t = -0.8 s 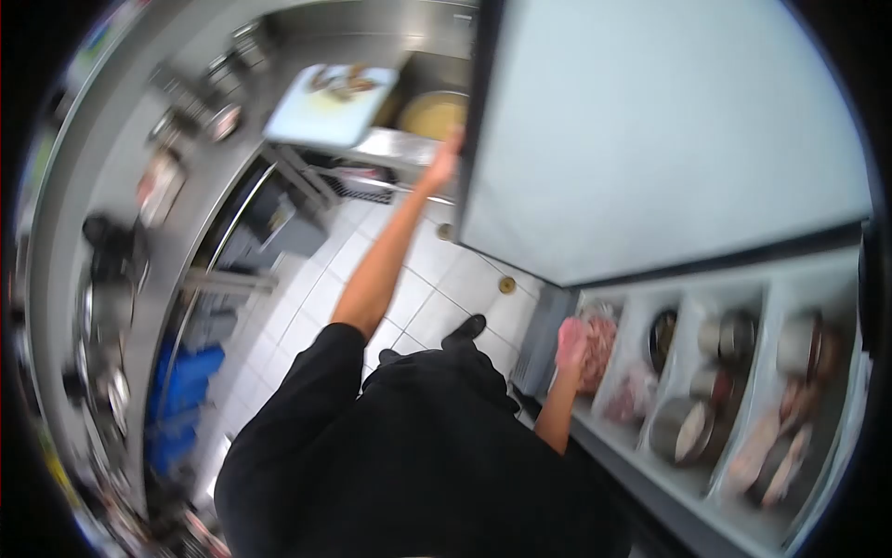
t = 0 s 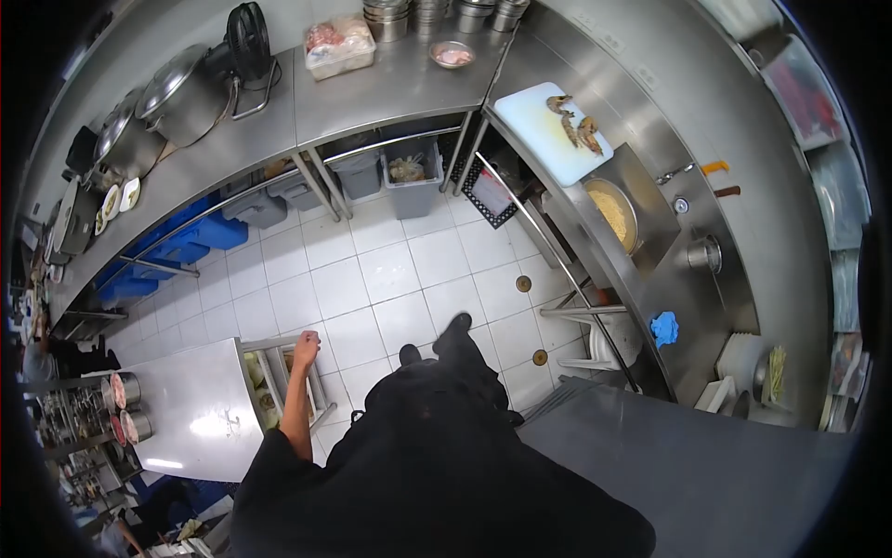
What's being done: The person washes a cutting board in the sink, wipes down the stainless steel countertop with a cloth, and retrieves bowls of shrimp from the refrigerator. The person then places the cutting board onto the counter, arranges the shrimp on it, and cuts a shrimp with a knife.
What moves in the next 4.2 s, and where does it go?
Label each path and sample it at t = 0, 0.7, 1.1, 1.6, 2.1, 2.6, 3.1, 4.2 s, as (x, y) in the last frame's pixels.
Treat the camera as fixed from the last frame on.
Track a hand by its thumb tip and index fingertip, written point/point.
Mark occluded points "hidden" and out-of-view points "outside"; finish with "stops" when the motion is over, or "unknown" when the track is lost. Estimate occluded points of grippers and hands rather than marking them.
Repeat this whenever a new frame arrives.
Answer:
chef's knife with orange handle: (714, 167) (714, 167) (714, 167) (714, 167) (721, 167) (698, 146) (601, 160) (602, 148)
left hand: (317, 334)/(319, 335) (388, 275)/(387, 279) (527, 130)/(527, 129) (563, 126)/(568, 126) (545, 125)/(547, 116) (547, 135)/(552, 126) (547, 135)/(557, 129) (540, 130)/(554, 130)
right hand: (552, 438)/(550, 448) (584, 394)/(580, 394) (651, 200)/(651, 200) (718, 165)/(716, 156) (714, 172)/(709, 164) (713, 173)/(713, 163) (619, 178)/(616, 172) (621, 163)/(616, 156)

